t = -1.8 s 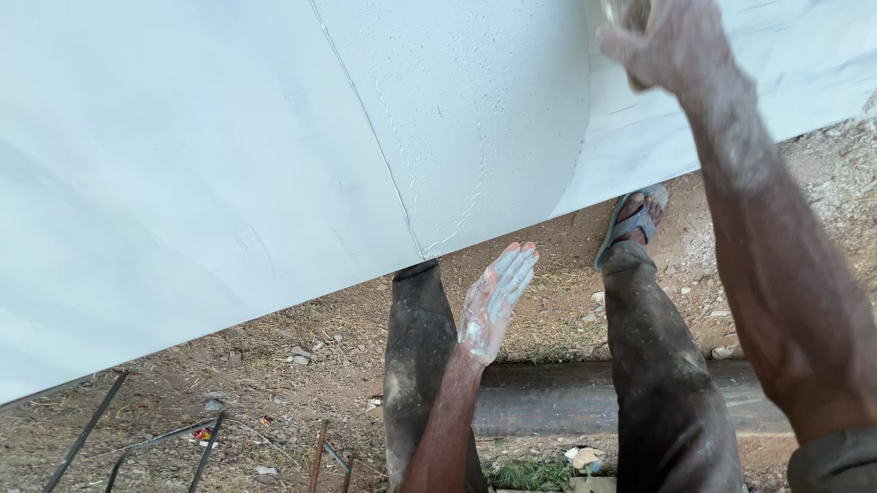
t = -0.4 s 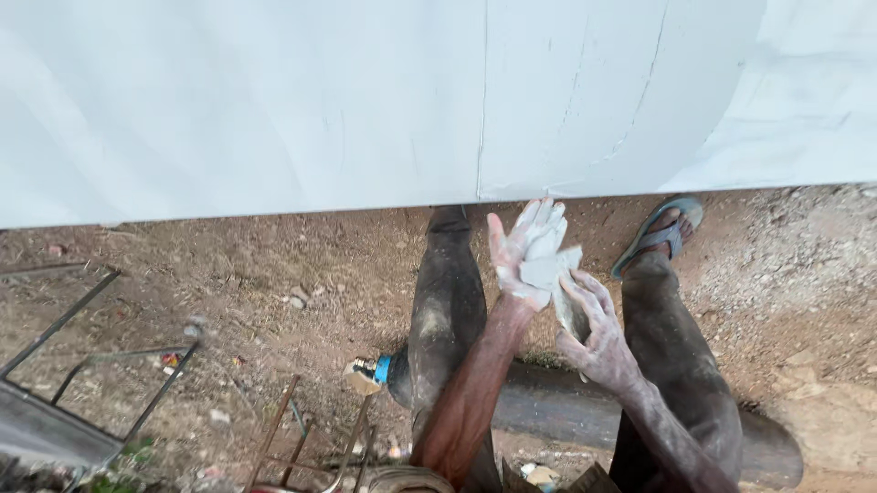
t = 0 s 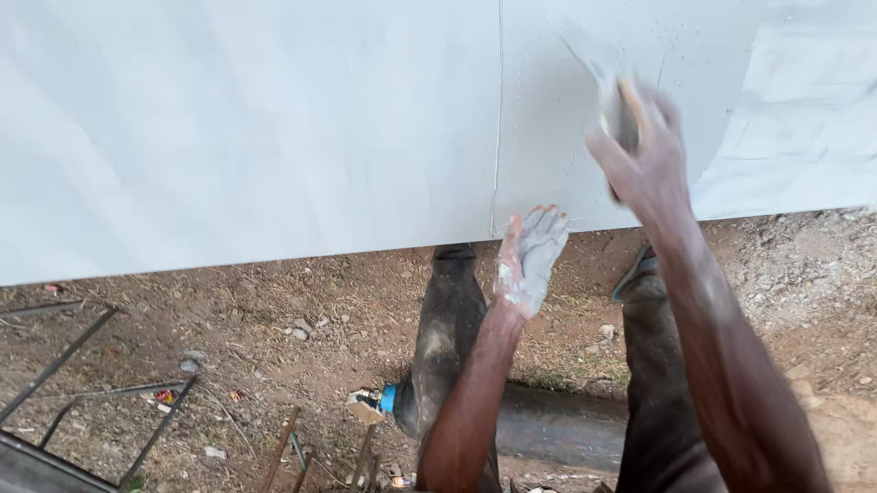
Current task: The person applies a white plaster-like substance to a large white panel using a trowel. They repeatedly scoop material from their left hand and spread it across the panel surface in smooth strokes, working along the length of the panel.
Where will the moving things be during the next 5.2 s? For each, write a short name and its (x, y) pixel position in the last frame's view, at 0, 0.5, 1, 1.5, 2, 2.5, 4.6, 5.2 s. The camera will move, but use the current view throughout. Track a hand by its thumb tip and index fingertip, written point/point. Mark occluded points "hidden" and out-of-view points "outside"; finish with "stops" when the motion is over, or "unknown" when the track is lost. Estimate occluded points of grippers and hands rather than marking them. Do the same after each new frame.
wide plaster-coated trowel: (612, 99) outside (540, 4) (529, 265) (765, 304) (718, 305) (738, 72) (651, 229)
left hand: (509, 216)/(544, 206) (508, 199)/(545, 192) (507, 212)/(542, 206) (405, 325)/(443, 300) (560, 230)/(630, 227) (591, 214)/(700, 170) (608, 247)/(616, 237) (567, 269)/(566, 254)
right hand: (595, 141)/(633, 92) outside/(525, 15) outside/(524, 23) (521, 296)/(538, 254) (789, 367)/(722, 291) (730, 356)/(736, 288) (726, 81)/(754, 42) (620, 254)/(668, 217)

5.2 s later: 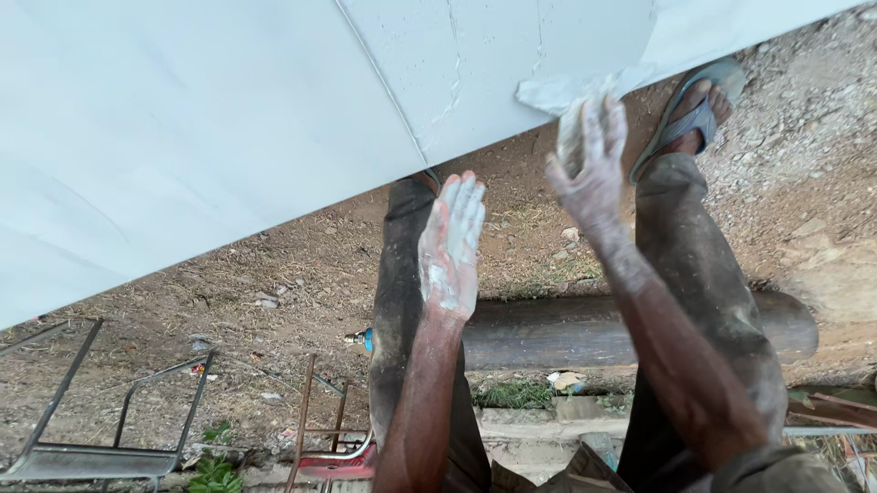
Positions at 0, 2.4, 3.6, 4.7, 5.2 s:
wide plaster-coated trowel: (575, 110) outside (639, 216) hidden hidden
left hand: (437, 208)/(455, 178) (387, 178)/(440, 137) (478, 131)/(579, 28) (514, 196)/(530, 162) (518, 179)/(533, 149)
right hand: (545, 152)/(594, 86) outside (648, 287)/(657, 201) outside unknown

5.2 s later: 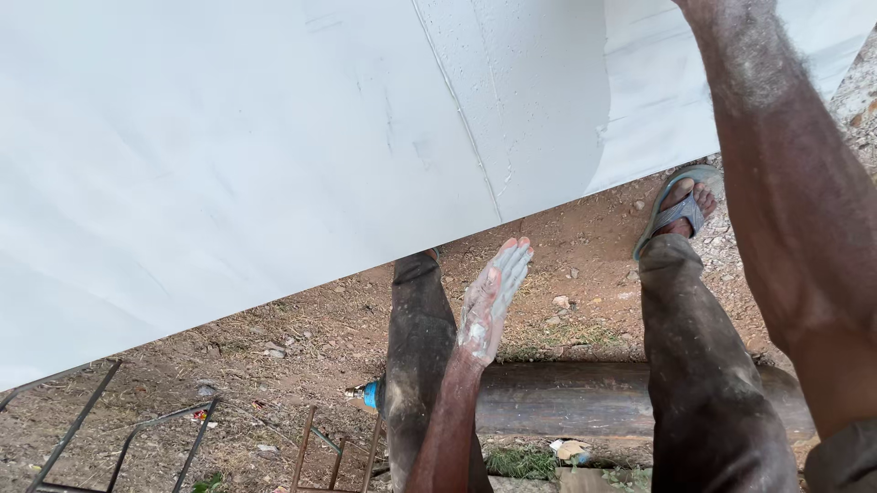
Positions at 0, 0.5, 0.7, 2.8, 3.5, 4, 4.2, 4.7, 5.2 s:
wide plaster-coated trowel: hidden (642, 31) (634, 100) hidden outside outside (462, 35) (516, 182) (681, 287)
left hand: (496, 271)/(513, 241) (499, 278)/(515, 242) (500, 288)/(513, 252) (430, 214)/(470, 186) (444, 217)/(485, 190) (436, 217)/(480, 190) (432, 219)/(477, 192) (365, 259)/(418, 221) (505, 225)/(583, 209)

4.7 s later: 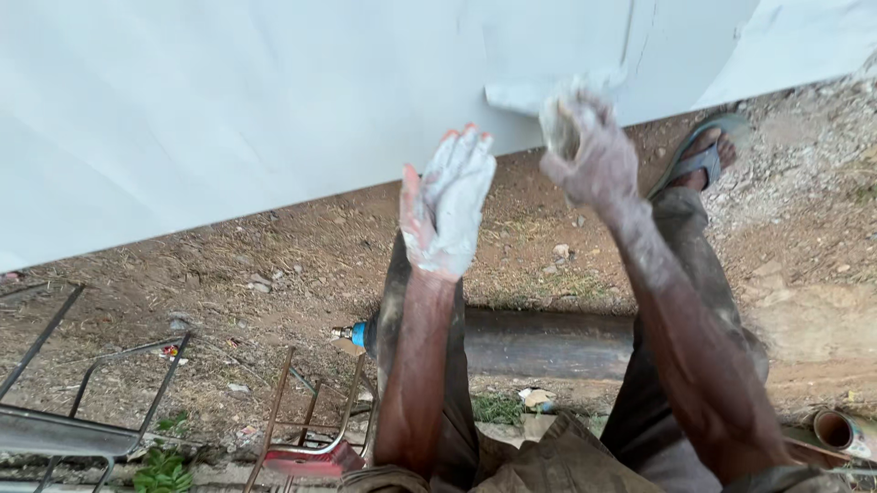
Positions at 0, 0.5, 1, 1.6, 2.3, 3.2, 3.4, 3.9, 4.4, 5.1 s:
wide plaster-coated trowel: (558, 107) (731, 211) (753, 217) outside outside outside (733, 24) (636, 159) (658, 221) hidden
left hand: (403, 165)/(457, 134) (566, 134)/(640, 129) (749, 166)/(726, 46) (855, 188)/outside (594, 158)/(624, 134) (615, 141)/(633, 121) (619, 164)/(632, 138) (552, 168)/(562, 150) (579, 161)/(624, 131) (570, 109)/(605, 89)
right hand: (548, 154)/(570, 96) (789, 259)/(690, 226) (746, 291)/(784, 211) outside outside outside (695, 74)/outside (620, 195)/(661, 143) (654, 275)/(670, 214) unknown

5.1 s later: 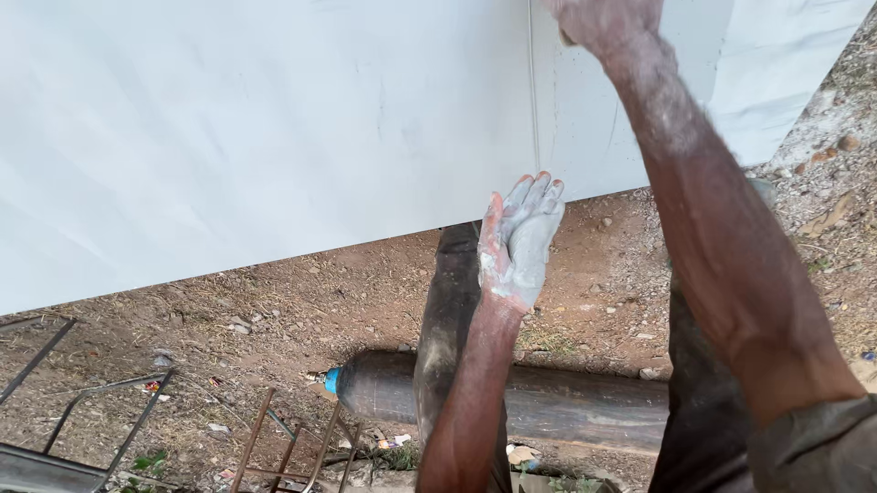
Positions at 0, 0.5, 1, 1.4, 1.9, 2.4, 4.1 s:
wide plaster-coated trowel: hidden hidden (567, 76) (583, 242) (740, 282) (649, 271) (718, 72)
left hand: (490, 196)/(530, 176) (486, 194)/(530, 174) (454, 214)/(502, 190) (453, 229)/(476, 201) (572, 222)/(637, 204) (522, 221)/(601, 181) (539, 207)/(565, 193)

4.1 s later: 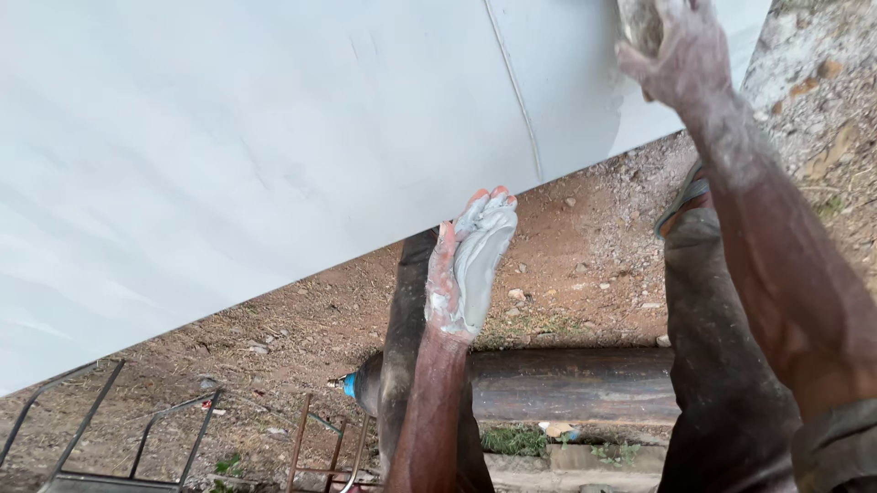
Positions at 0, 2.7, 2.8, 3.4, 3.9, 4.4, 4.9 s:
wide plaster-coated trowel: (639, 22) outside (662, 50) (603, 204) (527, 287) (425, 25) (516, 127)
left hand: (439, 223)/(484, 194) (492, 224)/(514, 189) (496, 235)/(515, 198) (471, 228)/(487, 207) (443, 226)/(492, 186) (413, 199)/(465, 164) (405, 205)/(453, 172)
right hand: (607, 35)/outside (649, 14)/outside (631, 85)/(683, 8) (582, 248)/(614, 195) (542, 336)/(540, 272) (463, 93)/outside unknown

